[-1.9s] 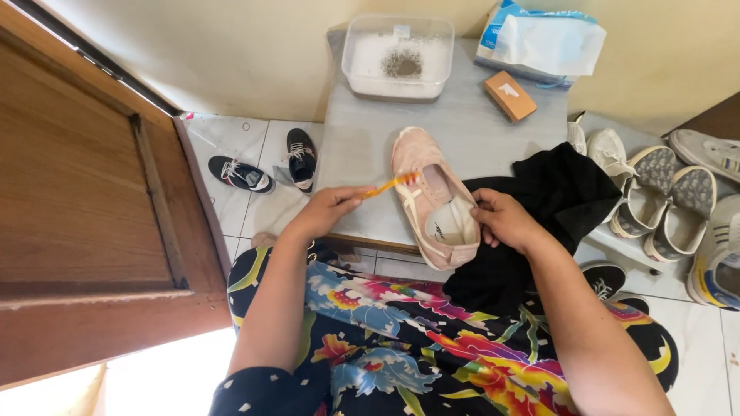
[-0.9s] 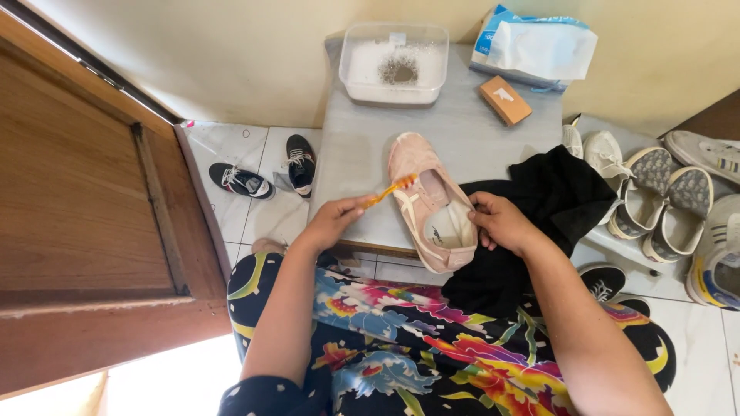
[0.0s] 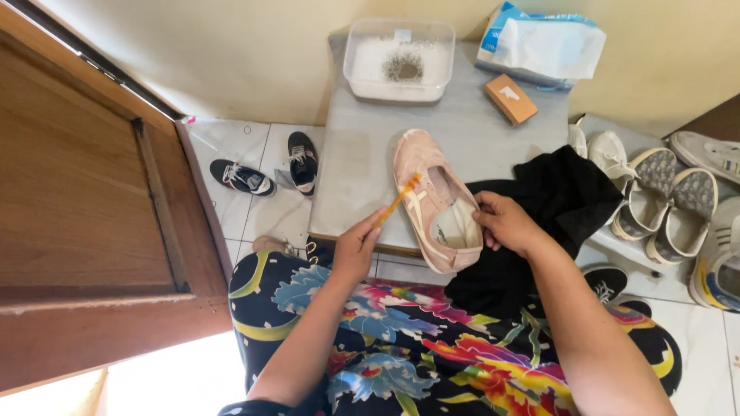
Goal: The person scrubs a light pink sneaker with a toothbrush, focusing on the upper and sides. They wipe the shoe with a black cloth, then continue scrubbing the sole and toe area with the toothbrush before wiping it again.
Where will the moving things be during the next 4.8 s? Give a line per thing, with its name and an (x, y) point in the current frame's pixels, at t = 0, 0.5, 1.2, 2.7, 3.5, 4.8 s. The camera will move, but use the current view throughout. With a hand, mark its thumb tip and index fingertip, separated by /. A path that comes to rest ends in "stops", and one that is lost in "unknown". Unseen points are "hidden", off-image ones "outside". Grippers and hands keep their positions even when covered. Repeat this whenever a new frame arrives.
orange toothbrush: (395, 202) (387, 179) (383, 181) (401, 191) (398, 185) (400, 182)
left hand: (380, 226)/(385, 206) (373, 202)/(379, 182) (367, 202)/(372, 185) (387, 222)/(389, 199) (377, 218)/(382, 197) (384, 209)/(389, 189)

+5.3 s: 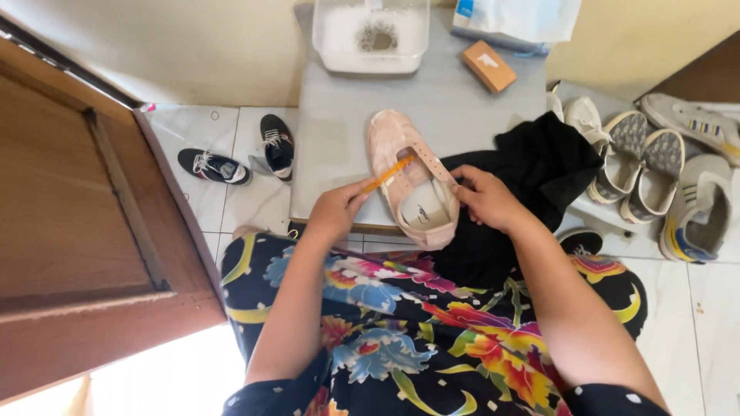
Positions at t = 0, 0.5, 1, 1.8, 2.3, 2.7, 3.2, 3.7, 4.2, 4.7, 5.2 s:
light pink sneaker: (412, 180) (382, 181) (384, 183) (366, 181) (355, 187) (356, 203) (391, 184) (406, 180) (380, 181) (364, 190) (369, 191)
orange toothbrush: (384, 177) (436, 163) (496, 153) (480, 185) (472, 163) (489, 155) (479, 157) (469, 159) (440, 159) (402, 169) (419, 161)
left hand: (363, 195)/(374, 178) (410, 214)/(401, 164) (434, 223)/(391, 168) (341, 174)/(347, 167) (335, 225)/(335, 204) (285, 244)/(279, 222) (354, 158)/(370, 167) (381, 164)/(383, 169) (360, 160)/(367, 167) (369, 181)/(376, 179) (381, 188)/(388, 184)
right hand: (455, 189)/(448, 181) (431, 197)/(430, 186) (493, 176)/(483, 176) (483, 225)/(488, 207) (479, 199)/(482, 182) (492, 180)/(488, 158) (487, 153)/(500, 177) (490, 187)/(485, 163) (466, 182)/(456, 163) (426, 203)/(414, 183) (436, 197)/(425, 173)

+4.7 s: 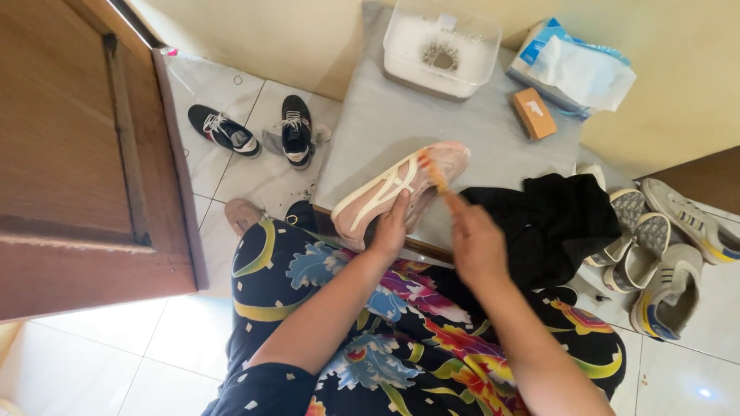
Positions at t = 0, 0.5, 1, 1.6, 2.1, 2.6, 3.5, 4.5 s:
orange toothbrush: (439, 181) (456, 177) (447, 180) (476, 173) (434, 189) (472, 170) (434, 191) (483, 176)
left hand: (405, 184)/(405, 184) (413, 194)/(416, 192) (423, 203)/(421, 197) (426, 207)/(421, 199) (428, 208)/(421, 200) (430, 207)/(423, 197) (424, 202)/(419, 197) (423, 200)/(417, 194)
right hand: (454, 220)/(448, 198) (462, 217)/(460, 191) (453, 224)/(453, 196) (479, 211)/(480, 186) (445, 232)/(442, 208) (478, 211)/(478, 186) (450, 237)/(444, 228) (485, 209)/(486, 185)

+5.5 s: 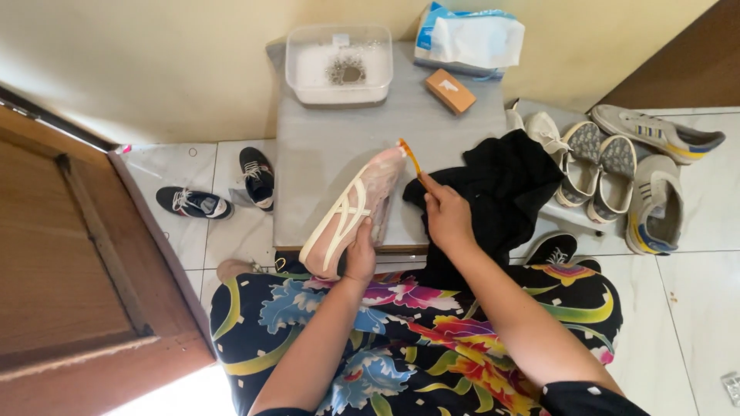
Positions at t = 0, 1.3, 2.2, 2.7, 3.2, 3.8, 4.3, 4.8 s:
light pink sneaker: (353, 211) (350, 212) (348, 214) (349, 214) (339, 199) (334, 199) (316, 202) (311, 205)
orange toothbrush: (415, 165) (411, 168) (378, 186) (386, 180) (421, 145) (373, 190) (398, 193) (384, 209)
left hand: (366, 213)/(363, 205) (365, 213)/(360, 204) (366, 214)/(359, 204) (369, 217)/(361, 208) (320, 205)/(327, 186) (300, 203)/(316, 192) (300, 179)/(311, 185) (311, 191)/(307, 194)
right hand: (429, 196)/(422, 174) (425, 197)/(417, 175) (405, 223)/(389, 202) (410, 214)/(396, 191) (434, 185)/(430, 159) (412, 220)/(394, 202) (414, 220)/(403, 201) (395, 251)/(388, 220)

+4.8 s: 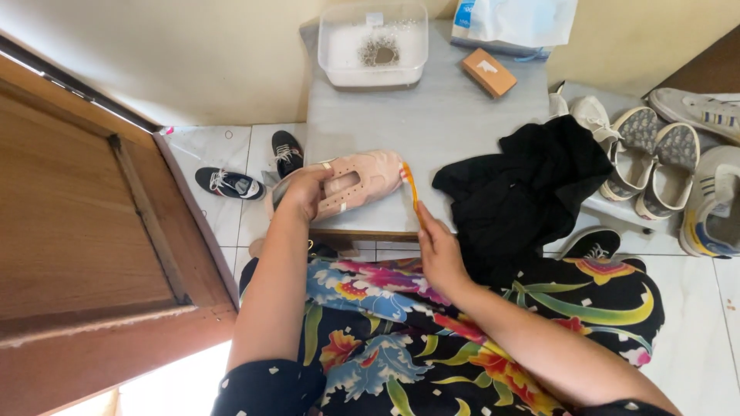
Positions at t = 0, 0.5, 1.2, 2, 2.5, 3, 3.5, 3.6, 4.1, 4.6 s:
orange toothbrush: (414, 192) (407, 182) (408, 200) (417, 189) (392, 223) (387, 194) (410, 194) (403, 191) (368, 207) (376, 190)
right hand: (422, 235)/(418, 203) (419, 219)/(413, 193) (421, 230)/(417, 203) (420, 215)/(419, 188) (397, 258)/(391, 229) (403, 227)/(396, 205) (425, 222)/(420, 195) (425, 217)/(418, 189) (401, 232)/(387, 209) (406, 210)/(395, 209)

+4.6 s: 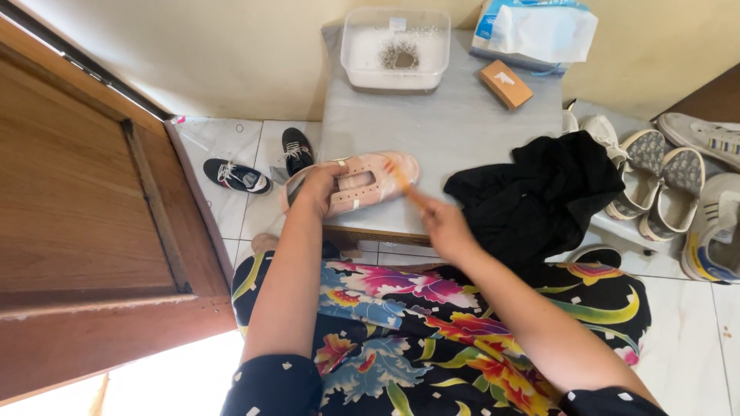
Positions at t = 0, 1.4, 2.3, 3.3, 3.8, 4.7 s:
light pink sneaker: (351, 183) (419, 223) (398, 219) (400, 264) (404, 208) (357, 212)
orange toothbrush: (404, 185) (447, 133) stops
black cloth: (533, 202) (602, 250) (492, 240) (501, 265) (570, 270) (400, 265)
left hand: (355, 171)/(347, 175) (426, 239)/(448, 235) (404, 252)/(423, 218) (387, 225)/(432, 216) (314, 187)/(404, 186) (298, 191)/(367, 168)
right hand: (418, 213)/(406, 211) outside (443, 267)/(444, 236) (532, 231)/(520, 194) (632, 274)/(629, 219) (366, 322)/(350, 311)

